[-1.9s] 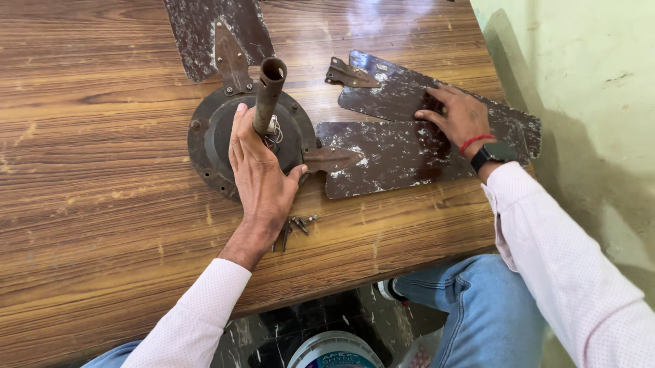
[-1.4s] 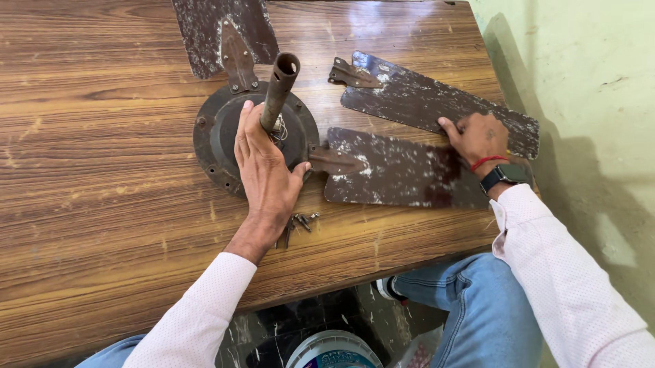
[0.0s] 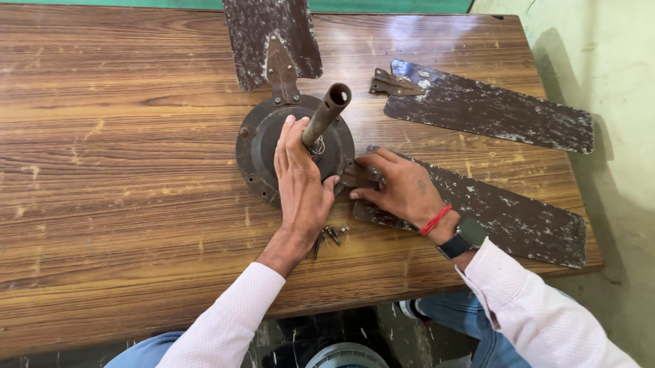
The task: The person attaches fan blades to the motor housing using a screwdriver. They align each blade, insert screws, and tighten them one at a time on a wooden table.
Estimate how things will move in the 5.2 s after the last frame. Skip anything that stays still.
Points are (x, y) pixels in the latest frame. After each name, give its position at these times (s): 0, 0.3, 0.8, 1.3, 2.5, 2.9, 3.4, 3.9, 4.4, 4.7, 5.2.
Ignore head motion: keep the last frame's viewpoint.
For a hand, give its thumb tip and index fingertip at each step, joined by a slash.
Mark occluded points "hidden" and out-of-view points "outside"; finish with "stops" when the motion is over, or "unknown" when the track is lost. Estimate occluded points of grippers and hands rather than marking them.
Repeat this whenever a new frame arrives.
worn brown fan blade: (466, 208) (465, 202) (463, 200) stops
right hand: (351, 195)/(358, 160) (353, 185)/(358, 155) (352, 187)/(357, 153) (351, 186)/(356, 153) (351, 186)/(358, 153) (351, 185)/(357, 153) (350, 185)/(356, 153) (349, 185)/(355, 153) (349, 185)/(356, 153) (349, 185)/(356, 152) (354, 234)/(350, 221)

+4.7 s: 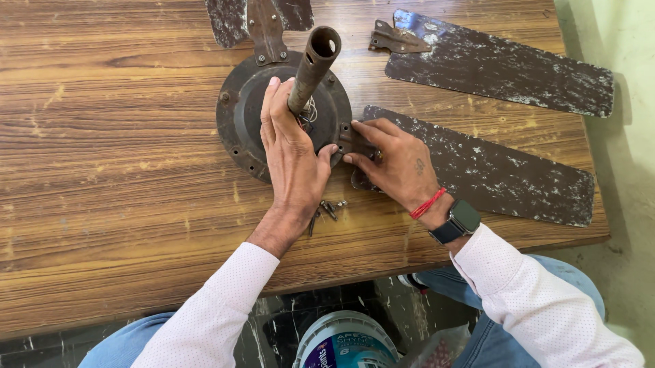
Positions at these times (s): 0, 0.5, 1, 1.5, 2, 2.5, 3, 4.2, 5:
small yellow screwdriver: (378, 153) (382, 150) (385, 147) (390, 143) (381, 137) (381, 141) (381, 140) (412, 131) (398, 97)
small metal screw: hidden hidden (345, 201) (352, 131) (347, 127) stops
right hand: (345, 159)/(353, 121) (351, 212)/(347, 198) (353, 206)/(350, 196) (360, 137)/(351, 124) (354, 133)/(353, 119) (352, 137)/(350, 124) (353, 134)/(350, 122) (405, 117)/(391, 83) (397, 102)/(405, 72)

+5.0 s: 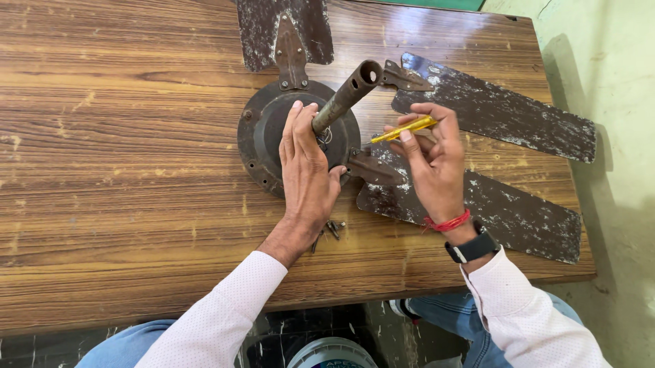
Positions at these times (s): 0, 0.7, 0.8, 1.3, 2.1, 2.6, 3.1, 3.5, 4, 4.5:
small yellow screwdriver: (404, 130) (376, 143) stops
right hand: (404, 134)/(411, 109) (378, 150)/(380, 123) (378, 151)/(379, 123) (383, 149)/(380, 121) (382, 150)/(385, 137) (384, 149)/(388, 140) (382, 150)/(389, 146) stops

